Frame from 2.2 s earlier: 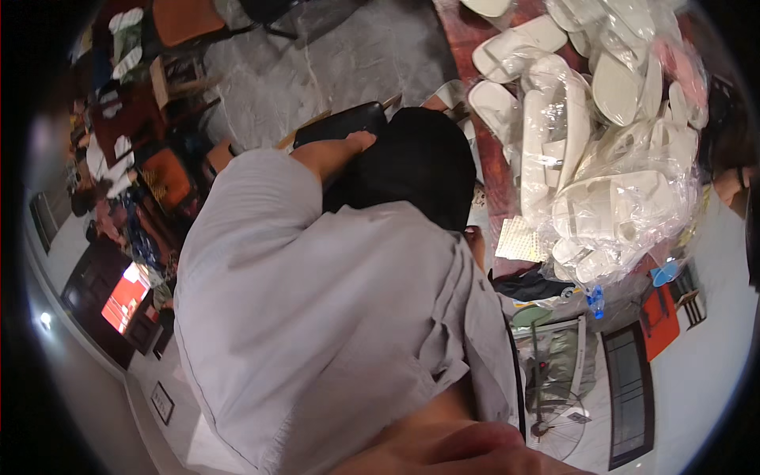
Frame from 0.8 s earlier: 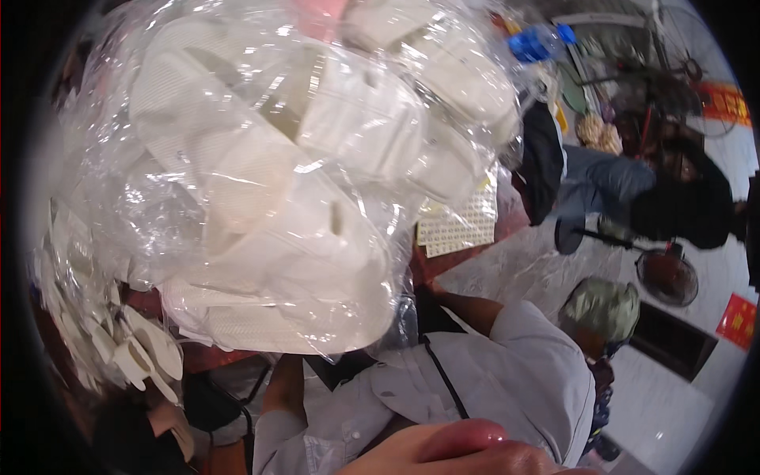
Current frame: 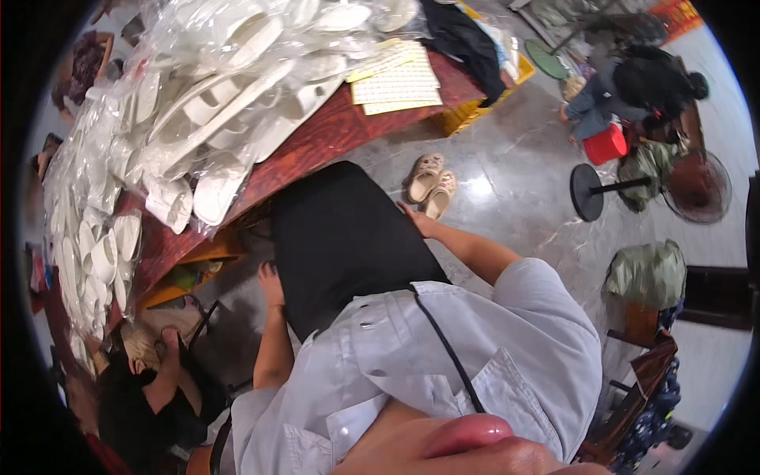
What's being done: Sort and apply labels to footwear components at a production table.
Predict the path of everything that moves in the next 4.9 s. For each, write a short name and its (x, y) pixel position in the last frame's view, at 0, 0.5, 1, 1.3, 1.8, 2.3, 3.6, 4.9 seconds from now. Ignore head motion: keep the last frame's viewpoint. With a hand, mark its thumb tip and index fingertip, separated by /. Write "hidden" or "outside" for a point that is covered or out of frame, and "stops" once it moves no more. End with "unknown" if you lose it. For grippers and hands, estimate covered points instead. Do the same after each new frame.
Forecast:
pair of beige clogs with charms: (432, 185) (432, 185) (432, 185) (432, 185) (432, 185) (432, 185) (426, 182) (422, 206)
left hand: (283, 274)/(275, 266) (284, 276)/(265, 268) (281, 340)/(279, 328) (285, 386)/(283, 376) (305, 390)/(303, 385) (318, 231)/(320, 223) (356, 156)/(374, 153) (367, 152)/(385, 146)
right hand: (399, 231)/(397, 202) (394, 224)/(393, 209) (412, 228)/(406, 223) (417, 291)/(422, 286) (427, 299)/(436, 310) (423, 211)/(414, 214) (423, 202)/(429, 197) (420, 202)/(429, 205)

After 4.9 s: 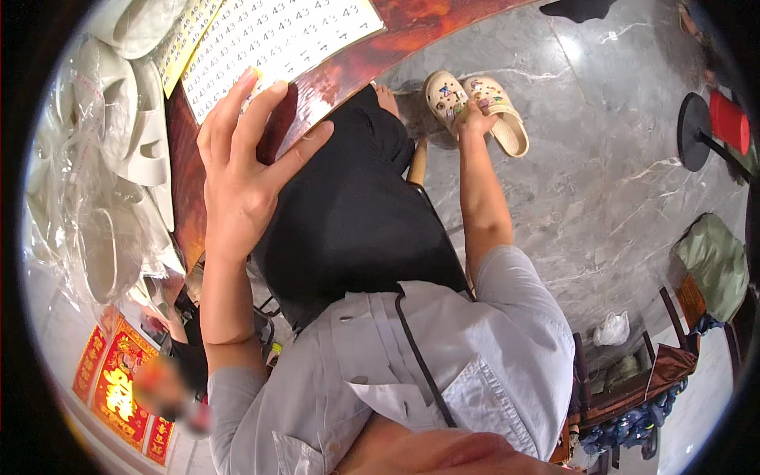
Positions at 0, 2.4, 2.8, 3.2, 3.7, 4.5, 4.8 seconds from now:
pair of beige clogs with charms: (475, 109) (494, 99) (499, 95) (512, 97) (508, 108) (513, 120) (511, 137)
left hand: (291, 155)/(324, 130) (293, 138)/(335, 113) (305, 130)/(346, 108) (430, 152)/(410, 126) (456, 74)/(432, 72) (438, 71)/(425, 80) (429, 101)/(419, 107)
right hand: (475, 98)/(490, 101) (498, 127)/(507, 112) (500, 128)/(516, 106) (508, 147)/(522, 119) (510, 167)/(519, 134) (510, 159)/(515, 127) (506, 161)/(514, 136)

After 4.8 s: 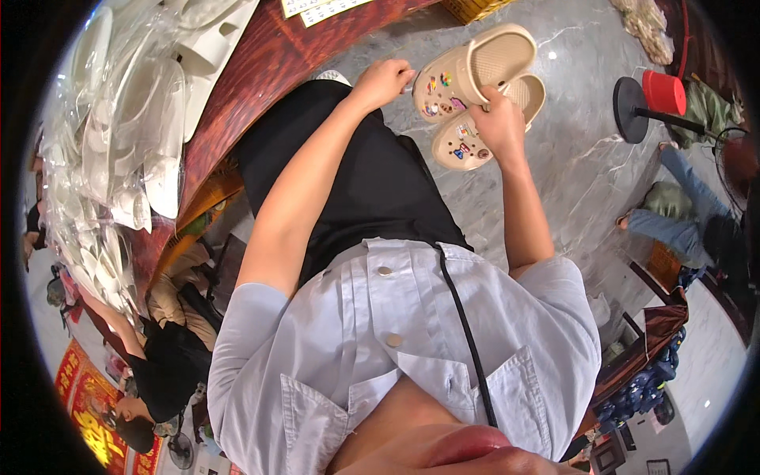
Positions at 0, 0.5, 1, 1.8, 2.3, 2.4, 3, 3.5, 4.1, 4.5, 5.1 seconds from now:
pair of beige clogs with charms: (477, 95) (514, 85) (516, 83) (503, 92) (499, 108) (497, 106) (483, 102) (501, 86) (502, 77) (469, 83) (365, 92)
left hand: (416, 74)/(405, 83) (372, 104)/(362, 107) (370, 102)/(364, 104) (370, 100)/(362, 104) (364, 100)/(357, 103) (362, 104)/(356, 106) (348, 134)/(350, 129) (305, 160)/(307, 152) (313, 165)/(313, 158) (237, 185)/(239, 176) (187, 144)/(166, 128)
right hand: (478, 108)/(480, 92) (499, 130)/(500, 120) (501, 123)/(501, 113) (498, 124)/(498, 121) (502, 122)/(503, 104) (505, 119)/(507, 101) (506, 115)/(505, 97) (528, 96)/(523, 86) (522, 80)/(516, 73) (484, 79)/(480, 72) (360, 74)/(355, 75)

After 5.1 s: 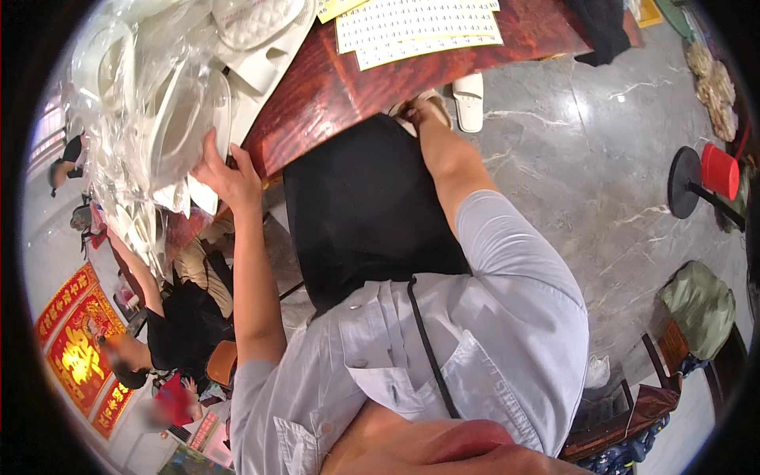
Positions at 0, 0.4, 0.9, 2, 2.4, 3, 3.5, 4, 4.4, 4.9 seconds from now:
pair of beige clogs with charms: (425, 109) (411, 135) (403, 117) hidden hidden hidden hidden hidden hidden hidden
white slide slipper: (469, 102) (469, 102) (469, 102) (463, 122) (512, 135) (571, 87) (169, 204) (152, 292) (158, 312) (166, 304)
white slide slipper: (424, 113) (424, 113) (424, 113) (499, 148) (525, 163) hidden hidden (143, 253) (196, 224) (217, 203)
left hand: (232, 148)/(211, 131) (228, 152)/(209, 133) (228, 146)/(212, 126) (232, 152)/(214, 132) (258, 121)/(237, 100) (273, 100)/(251, 80) (283, 179)/(210, 133) (226, 225)/(220, 179) (217, 281)/(210, 227) (225, 284)/(206, 236)
right hand: (422, 92)/(417, 91) (398, 134)/(397, 134) (434, 133)/(436, 133) (479, 108)/(479, 103) (543, 120)/(537, 112) (655, 74)/(642, 29) (302, 86)/(254, 2) (181, 250)/(160, 216) (249, 205)/(232, 162) (271, 226)/(255, 164)

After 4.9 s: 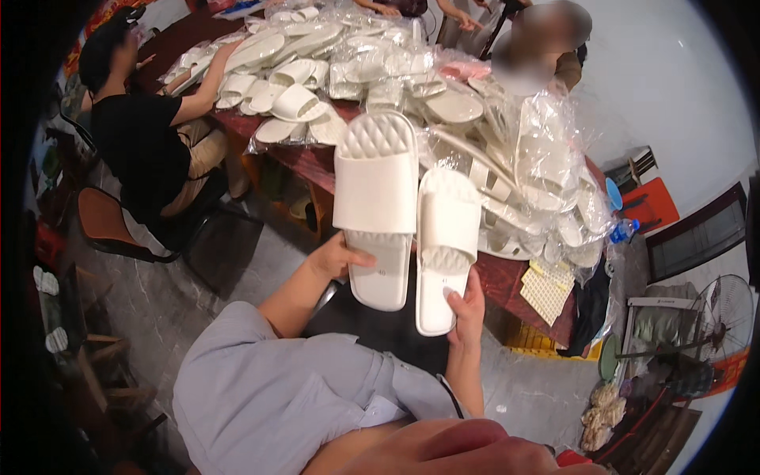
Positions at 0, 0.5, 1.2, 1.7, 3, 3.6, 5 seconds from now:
white slide slipper: (376, 210) (396, 133) (405, 89) (403, 96) stops
white slide slipper: (445, 247) (471, 153) (442, 119) stops
left hand: (370, 265)/(398, 233) (395, 149)/(394, 126) (396, 130)/(394, 107) (398, 146)/(401, 124) (404, 229)/(412, 209) (390, 197)/(395, 182) (381, 174)/(384, 160)
right hand: (448, 294)/(460, 261) (474, 187)/(497, 165) (436, 230)/(438, 215) (483, 246)/(489, 230) (487, 272)/(488, 266) (487, 272)/(487, 267) (497, 259)/(497, 256)

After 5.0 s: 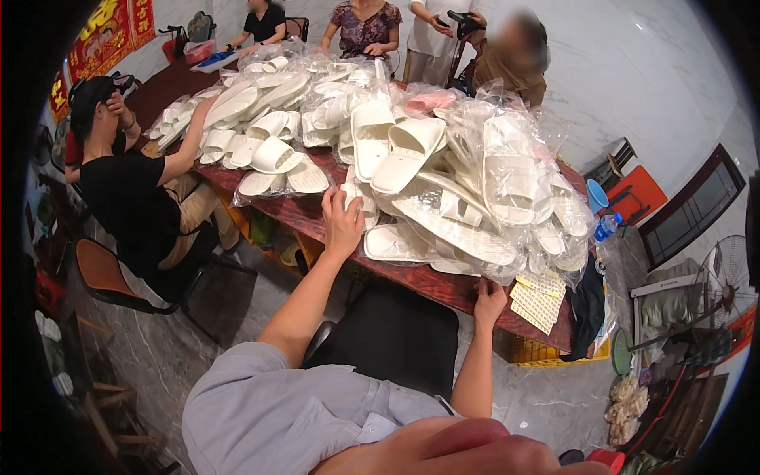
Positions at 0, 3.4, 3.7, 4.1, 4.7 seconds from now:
left hand: (360, 215)/(361, 201) (355, 357)/(356, 350) (306, 396)/(308, 400) (333, 392)/(336, 390) (524, 305)/(543, 294)
right hand: (484, 280)/(484, 277) (531, 306)/(543, 291) (535, 326)/(540, 320) (557, 312)/(565, 307) (560, 290)/(564, 283)

